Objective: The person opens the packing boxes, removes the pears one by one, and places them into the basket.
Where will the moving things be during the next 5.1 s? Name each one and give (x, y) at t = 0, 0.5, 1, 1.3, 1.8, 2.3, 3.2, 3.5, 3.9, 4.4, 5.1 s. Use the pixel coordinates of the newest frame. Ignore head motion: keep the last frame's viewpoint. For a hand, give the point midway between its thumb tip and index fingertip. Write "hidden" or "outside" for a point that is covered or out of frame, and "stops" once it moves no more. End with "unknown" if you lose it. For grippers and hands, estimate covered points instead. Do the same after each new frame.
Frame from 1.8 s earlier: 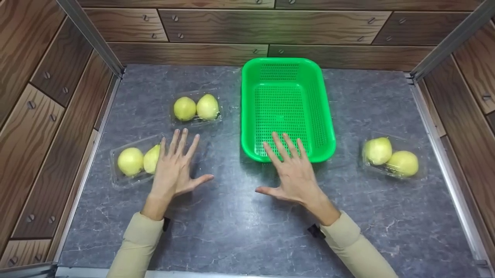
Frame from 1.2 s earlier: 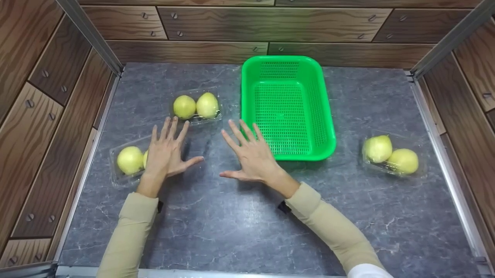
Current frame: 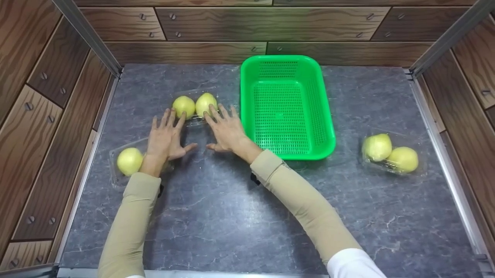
clear plastic clamshell box: hidden hidden (197, 114) (199, 118) (200, 127) (202, 136) (204, 149) (206, 153) (207, 155) (208, 156) (210, 161)
yellow-green pear: hidden hidden (186, 115) (186, 118) (189, 127) (190, 135) (192, 148) (193, 151) (195, 152) (196, 152) (197, 156)
yellow-green pear: hidden hidden (208, 112) (210, 115) (212, 124) (214, 134) (216, 148) (217, 153) (218, 157) (218, 157) (220, 163)

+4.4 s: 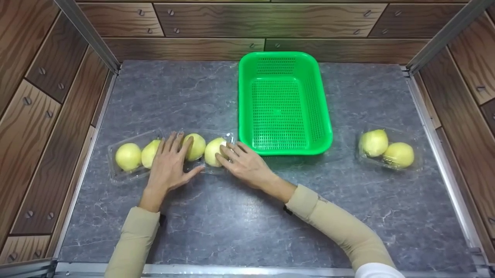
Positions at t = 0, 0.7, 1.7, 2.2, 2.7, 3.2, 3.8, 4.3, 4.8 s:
clear plastic clamshell box: (206, 151) (208, 156) (217, 173) (223, 180) (229, 185) stops
yellow-green pear: (194, 147) (196, 150) (205, 164) (210, 170) (216, 175) (218, 176) (218, 176) (220, 174) (220, 171)
yellow-green pear: (217, 152) (218, 158) (226, 177) (231, 184) (237, 189) (240, 191) (240, 191) (240, 192) (235, 193)
left hand: (206, 156) (210, 162) (219, 179) (224, 185) (231, 189) (230, 190) (223, 191) (224, 188) (222, 184)
right hand: (232, 161) (232, 168) (240, 188) (245, 196) (251, 202) (252, 202) (252, 197) (253, 200) (251, 202)

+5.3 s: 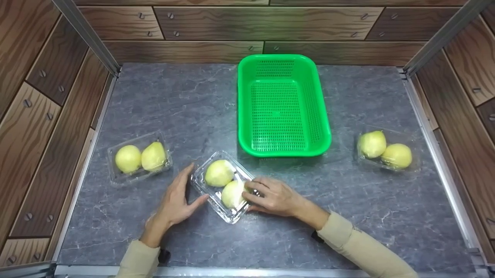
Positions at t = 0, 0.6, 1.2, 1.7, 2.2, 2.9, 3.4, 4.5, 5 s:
left hand: (210, 181) (200, 184) (205, 191) (210, 193) (215, 195) stops
right hand: (252, 204) (253, 206) (253, 207) (248, 212) (243, 213) (240, 212) (242, 211) (244, 207) (245, 207)

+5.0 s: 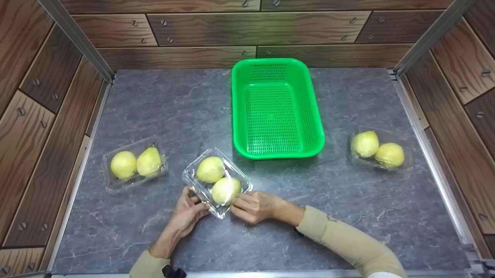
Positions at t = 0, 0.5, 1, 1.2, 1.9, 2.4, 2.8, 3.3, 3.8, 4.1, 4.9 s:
clear plastic clamshell box: (217, 183) (217, 183) (218, 183) (218, 183) (220, 186) (220, 187) (219, 189) (219, 189) (219, 190) (218, 191) (219, 197)
yellow-green pear: (210, 170) (213, 170) (213, 171) (214, 171) (215, 173) (215, 175) (214, 176) (215, 177) (215, 177) (216, 179) (216, 184)
yellow-green pear: (226, 191) (224, 193) (224, 195) (223, 195) (221, 200) (219, 202) (217, 203) (215, 204) (214, 205) (213, 207) (210, 212)
left hand: (214, 199) (214, 202) (213, 200) (211, 199) (207, 200) (206, 200) (204, 200) (203, 200) stops
right hand: (241, 209) (241, 197) (243, 195) (245, 198) (253, 198) (259, 188) (260, 176) (254, 163) (249, 159) (252, 164) (265, 174)

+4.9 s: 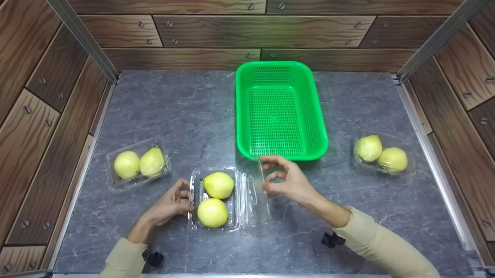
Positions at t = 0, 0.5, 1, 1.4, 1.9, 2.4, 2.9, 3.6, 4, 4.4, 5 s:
clear plastic clamshell box: (222, 198) (227, 199) (232, 197) (238, 197) (246, 195) (254, 195) stops
yellow-green pear: (219, 185) (220, 185) (223, 184) (229, 183) (236, 181) (243, 180) stops
yellow-green pear: (213, 213) (214, 212) (218, 211) (222, 210) (231, 209) (238, 207) stops
left hand: (202, 201) (205, 200) (207, 199) (212, 198) (219, 197) (227, 197) (226, 194) (232, 179) (245, 177) (254, 182) (255, 186)
right hand: (268, 176) (285, 177) (294, 180) (301, 181) (305, 181) stops

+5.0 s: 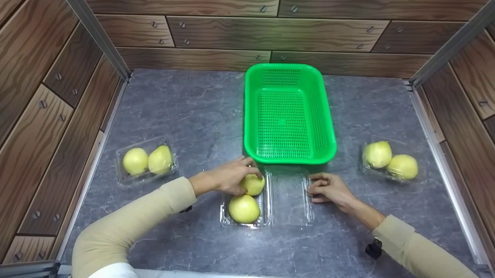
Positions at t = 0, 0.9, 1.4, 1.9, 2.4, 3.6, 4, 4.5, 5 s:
yellow-green pear: (251, 183) (252, 184) (251, 183) (257, 171) (270, 157) (287, 140) (291, 142) (289, 143) (293, 147)
left hand: (261, 188) (260, 189) (258, 189) (265, 178) (277, 164) (293, 146) (297, 149) (297, 149) (297, 144)

